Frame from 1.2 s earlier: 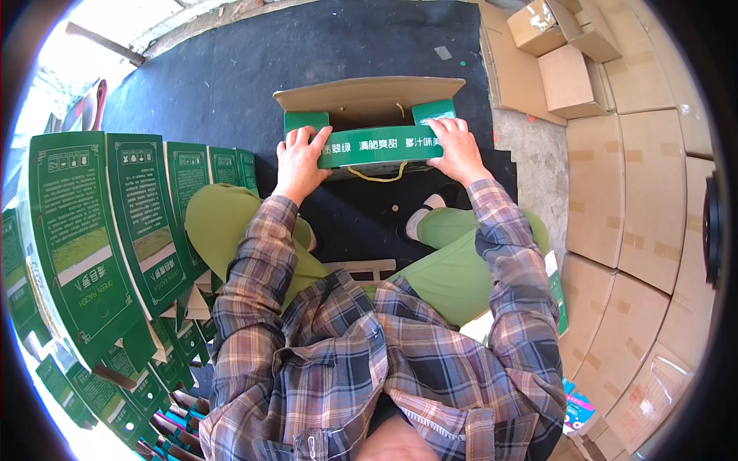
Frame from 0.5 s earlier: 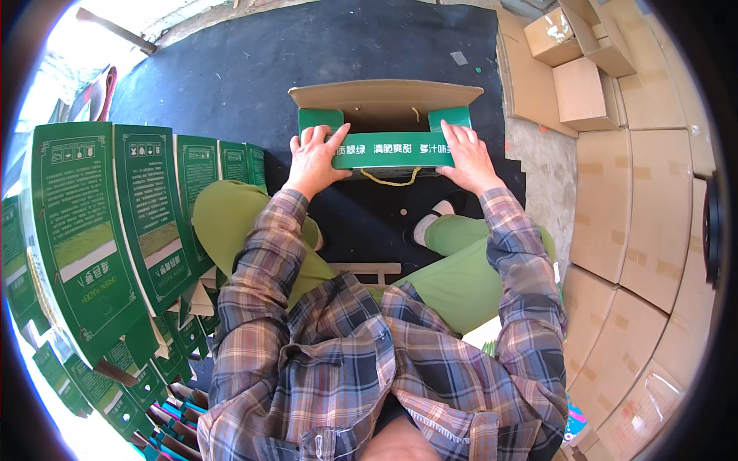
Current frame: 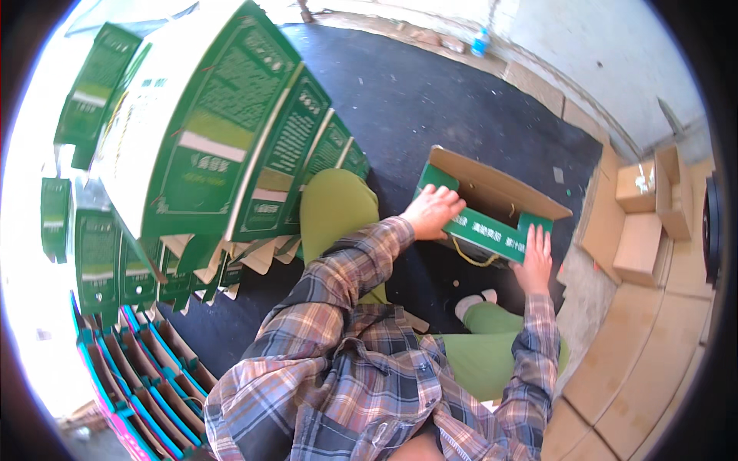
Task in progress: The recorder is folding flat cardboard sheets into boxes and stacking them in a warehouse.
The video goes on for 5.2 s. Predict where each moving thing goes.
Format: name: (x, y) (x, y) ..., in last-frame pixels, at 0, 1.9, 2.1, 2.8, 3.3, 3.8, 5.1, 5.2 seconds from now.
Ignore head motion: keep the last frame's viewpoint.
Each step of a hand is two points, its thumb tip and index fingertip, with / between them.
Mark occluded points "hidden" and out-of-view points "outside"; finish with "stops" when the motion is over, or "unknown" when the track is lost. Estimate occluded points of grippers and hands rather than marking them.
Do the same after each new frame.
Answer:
green and white printed gift box: (487, 210) (60, 239) (63, 243) (56, 264) stops
stack of green gift boxes: (236, 144) (236, 144) (236, 144) (236, 144) (236, 144) (265, 167) (301, 161) (278, 159)
left hand: (444, 232)/(463, 201) (43, 294)/(44, 280) (46, 289)/(49, 278) (45, 330)/(51, 323) (297, 311)/(284, 285) (365, 214)/(356, 199) (369, 224)/(358, 216) (358, 222)/(345, 215)
right hand: (517, 261)/(534, 222) (560, 228)/(564, 222) (565, 233)/(568, 227) (561, 237)/(564, 230) (558, 234)/(560, 226) (559, 248)/(561, 238) (549, 261)/(552, 250) (542, 249)/(546, 239)

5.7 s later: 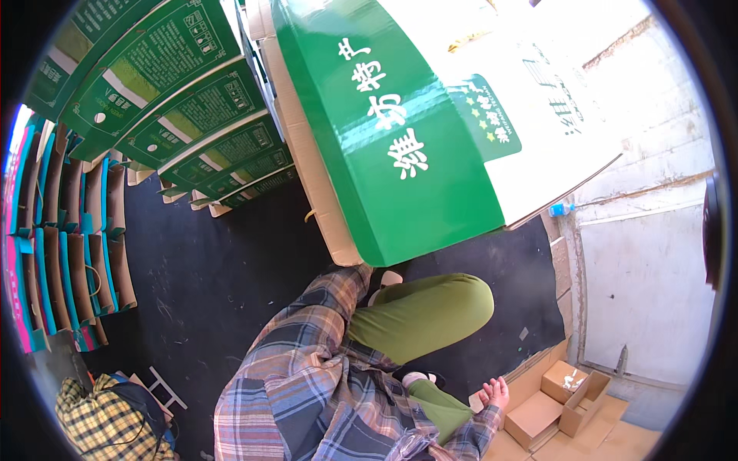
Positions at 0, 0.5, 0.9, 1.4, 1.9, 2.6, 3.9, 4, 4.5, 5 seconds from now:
stack of green gift boxes: (421, 133) (413, 112) (381, 107) (371, 92) (314, 52) (311, 26) (427, 100) stops
green and white printed gift box: hidden hidden hidden hidden hidden hidden (342, 458) (347, 453) outside (514, 386)
left hand: (396, 247)/(380, 237) (404, 227)/(388, 212) (396, 209)/(386, 195) (387, 172)/(377, 162) (363, 144)/(351, 130) (342, 141)/(337, 122) (450, 281)/(458, 278) (447, 274)/(453, 270) (448, 282)/(454, 278) (484, 268)/(503, 247)
right hand: (498, 379)/(501, 375) (493, 374)/(495, 370) (492, 371)/(493, 367) (489, 380)/(490, 379) (483, 378)/(486, 374) (513, 395)/(516, 391) (319, 434)/(312, 425) (319, 433)/(314, 424) outside (498, 452)/(501, 440)

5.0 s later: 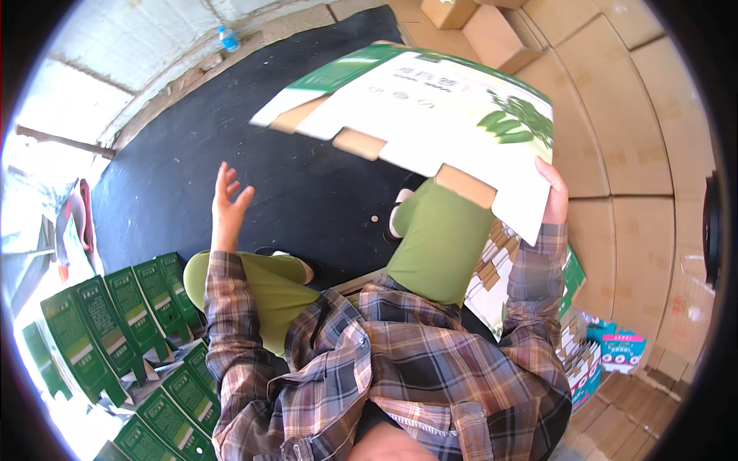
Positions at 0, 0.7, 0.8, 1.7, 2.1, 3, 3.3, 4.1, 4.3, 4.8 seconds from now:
green and white printed gift box: (421, 121) (312, 165) (320, 163) (295, 155) (299, 160) (292, 170) (293, 170) (305, 167) (305, 166) (314, 173)
left hand: (248, 187)/(226, 163) (220, 198)/(214, 188) (234, 203)/(229, 190) (180, 208)/(164, 205) (210, 175)/(185, 148) (240, 206)/(224, 179) (210, 237)/(182, 198) (285, 207)/(270, 181) (287, 211)/(273, 186) (219, 188)/(234, 186)
right hand: (539, 158)/(518, 146) (419, 83)/(432, 81) (389, 105)/(435, 63) (408, 122)/(403, 98) (412, 133)/(407, 121) (382, 149)/(371, 128) (381, 149)/(370, 129) (378, 167)/(359, 137) (379, 169)/(363, 144) (398, 122)/(398, 143)

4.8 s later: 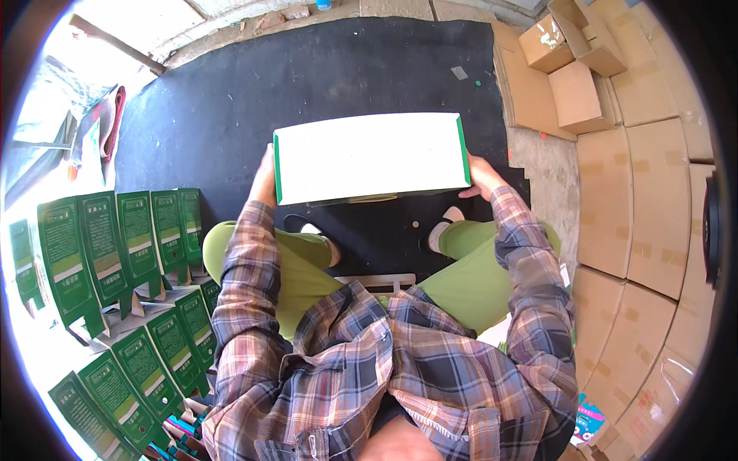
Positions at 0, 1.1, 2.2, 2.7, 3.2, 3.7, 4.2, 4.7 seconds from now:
green and white printed gift box: (371, 159) (386, 162) (386, 167) (383, 167) (383, 168) (377, 166) (367, 143) (101, 164)
left hand: (273, 140)/(285, 143) (299, 166)/(301, 158) (327, 180)/(311, 152) (342, 193)/(340, 165) (344, 205)/(349, 167) (364, 204)/(366, 163) (356, 185)/(345, 147) (53, 224)/(59, 205)
right hand: (463, 142)/(454, 159) (465, 165)/(459, 161) (456, 164)/(458, 150) (443, 198)/(440, 159) (444, 196)/(436, 160) (445, 196)/(433, 155) (465, 155)/(470, 116) (486, 138)/(487, 119)

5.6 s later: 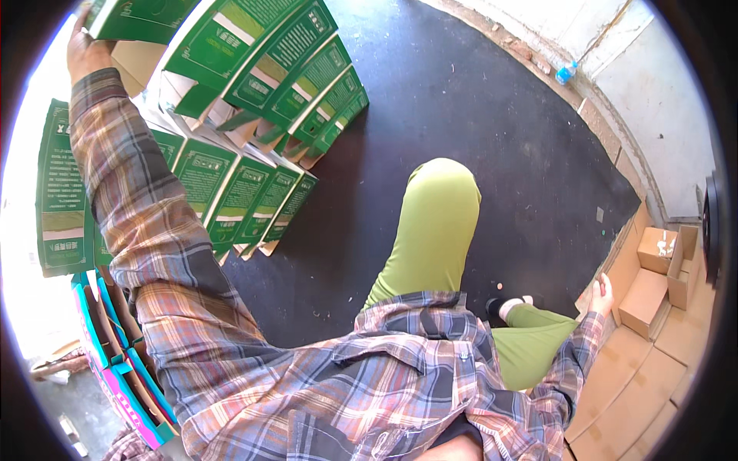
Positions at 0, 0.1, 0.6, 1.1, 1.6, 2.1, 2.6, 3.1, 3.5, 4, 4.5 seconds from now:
green and white printed gift box: (141, 25) (148, 27) (463, 115) (412, 145) (391, 157) (387, 151) (389, 148) (385, 148) (395, 152) (421, 135) (421, 135)
right hand: (597, 282)/(603, 271) (595, 281)/(601, 271) (589, 279)/(595, 269) (584, 286)/(590, 277) (581, 295)/(587, 284) (580, 294)/(586, 283) (580, 299)/(585, 286) (585, 301)/(591, 288) (599, 338)/(604, 334) (487, 386)/(485, 386) (452, 402)/(445, 398)

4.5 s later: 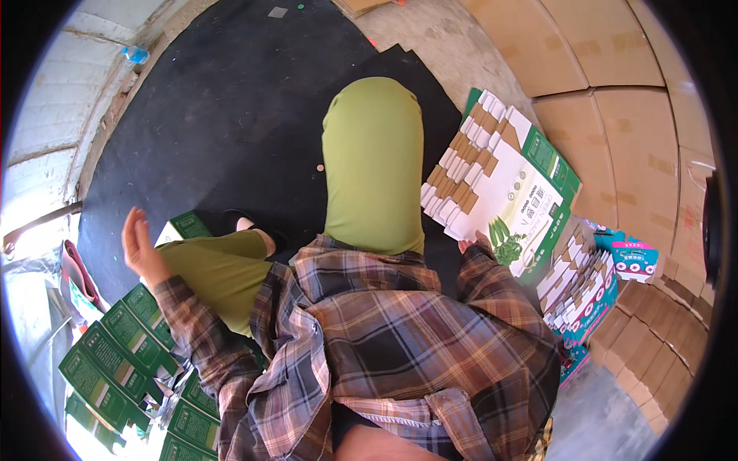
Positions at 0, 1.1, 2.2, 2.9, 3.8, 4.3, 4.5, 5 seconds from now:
green and white printed gift box: (525, 202) (485, 75) (179, 167) (158, 179) (186, 171) (171, 191) (152, 200) (179, 181)
left hand: (136, 221)/(132, 210) (193, 196)/(188, 180) (152, 214)/(146, 207) (134, 232)/(136, 222) (175, 204)/(163, 192) (193, 216)/(171, 190) (146, 226)/(123, 218) (197, 202)/(164, 187)
right hand: (478, 225)/(473, 229) (511, 100)/(501, 105) (279, 42)/(321, 7) (287, 66)/(282, 26) (299, 73)/(298, 59) (259, 105)/(257, 85) (262, 109)/(261, 94) (258, 96)/(262, 77)

